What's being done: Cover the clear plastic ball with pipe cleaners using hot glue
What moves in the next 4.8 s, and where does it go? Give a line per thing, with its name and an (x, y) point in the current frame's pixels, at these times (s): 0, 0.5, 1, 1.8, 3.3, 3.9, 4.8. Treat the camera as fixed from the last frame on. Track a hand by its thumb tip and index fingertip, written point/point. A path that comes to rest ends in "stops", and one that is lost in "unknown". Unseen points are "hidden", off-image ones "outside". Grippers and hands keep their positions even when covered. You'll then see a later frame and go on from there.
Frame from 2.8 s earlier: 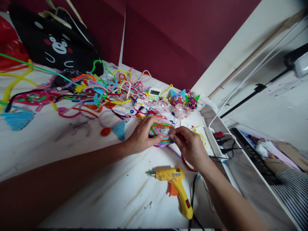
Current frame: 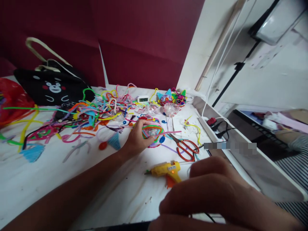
yellow hot glue gun: (169, 171) (169, 171) (169, 171) (169, 172) (177, 170) (210, 145) (184, 138)
pink pipe cleaner: (167, 133) (166, 133) (167, 134) (167, 134) (168, 136) (166, 136) (156, 139)
left hand: (152, 136)/(150, 125) (153, 137)/(149, 125) (152, 137)/(150, 126) (151, 138)/(152, 126) (149, 131)/(153, 127) (147, 132)/(152, 127) (148, 137)/(153, 127)

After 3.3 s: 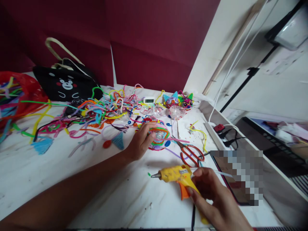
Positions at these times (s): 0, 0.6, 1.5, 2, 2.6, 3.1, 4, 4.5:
yellow hot glue gun: (181, 177) (220, 154) (191, 144) (191, 144) (192, 141) (191, 144) (192, 142) (192, 141)
pink pipe cleaner: (173, 139) (172, 140) (161, 142) (162, 142) (166, 142) (163, 140) (168, 141) (169, 142)
left hand: (155, 133)/(159, 129) (152, 134)/(158, 129) (153, 139)/(159, 130) (153, 138)/(158, 129) (155, 140)/(159, 129) stops
right hand: (191, 188)/(193, 180) (219, 166)/(225, 150) (191, 152)/(193, 152) (190, 154)/(192, 153) (191, 150)/(195, 146) (190, 155)/(195, 155) (190, 151)/(192, 145) (191, 150)/(193, 145)

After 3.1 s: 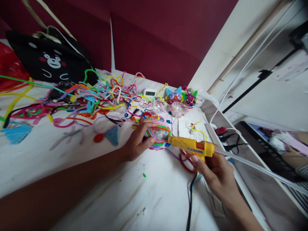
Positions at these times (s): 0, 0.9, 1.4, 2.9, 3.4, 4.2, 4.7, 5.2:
pink pipe cleaner: (165, 141) (170, 143) stops
right hand: (193, 160)/(197, 160) (193, 155)/(195, 149) (194, 155)/(196, 148) (193, 157)/(194, 151) stops

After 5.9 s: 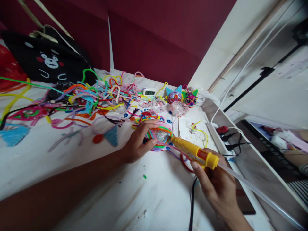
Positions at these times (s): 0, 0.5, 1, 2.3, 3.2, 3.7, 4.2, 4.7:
yellow hot glue gun: (196, 153) (196, 154) (195, 155) (194, 158) stops
pink pipe cleaner: (170, 146) (170, 146) (168, 145) (165, 144) stops
right hand: (195, 164)/(195, 154) (194, 166)/(195, 157) (194, 168)/(195, 158) (192, 171)/(194, 159) (192, 173)/(194, 160) (194, 170)/(196, 159) (191, 174)/(194, 162) (193, 170)/(195, 160)

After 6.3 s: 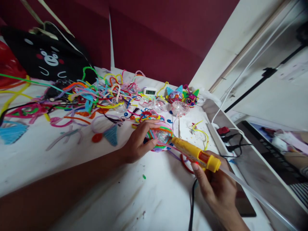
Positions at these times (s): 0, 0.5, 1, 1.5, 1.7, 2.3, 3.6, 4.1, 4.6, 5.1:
yellow hot glue gun: (197, 154) (196, 156) (196, 154) (195, 160) (196, 158) (196, 157) (194, 162) (195, 160) (193, 164) (191, 167)
pink pipe cleaner: (169, 146) (170, 146) (171, 146) (169, 146) (170, 146) (170, 146) (168, 145) (169, 147) (166, 146) (163, 144)
right hand: (196, 167)/(198, 156) (195, 168)/(199, 158) (195, 166)/(198, 156) (194, 171)/(198, 161) (194, 170)/(198, 159) (194, 169)/(197, 158) (194, 173)/(195, 163) (194, 171)/(197, 160) (193, 176)/(195, 164) (191, 179)/(194, 166)

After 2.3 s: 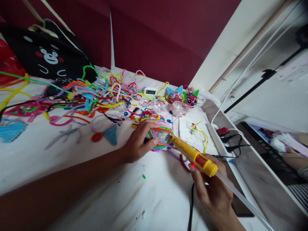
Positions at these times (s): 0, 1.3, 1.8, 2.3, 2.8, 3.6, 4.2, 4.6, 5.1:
yellow hot glue gun: (196, 157) (194, 162) (195, 160) (193, 164) (191, 167) (195, 157) (192, 166) (189, 169) (192, 166)
pink pipe cleaner: (170, 146) (168, 145) (169, 146) (166, 145) (163, 144) (170, 147) (164, 144) stops
right hand: (194, 169)/(197, 158) (193, 173)/(195, 163) (194, 171)/(197, 160) (193, 176)/(194, 164) (191, 179)/(193, 166) (194, 168)/(198, 158) (191, 177)/(194, 165) (189, 179)/(191, 167) (192, 177)/(194, 167)

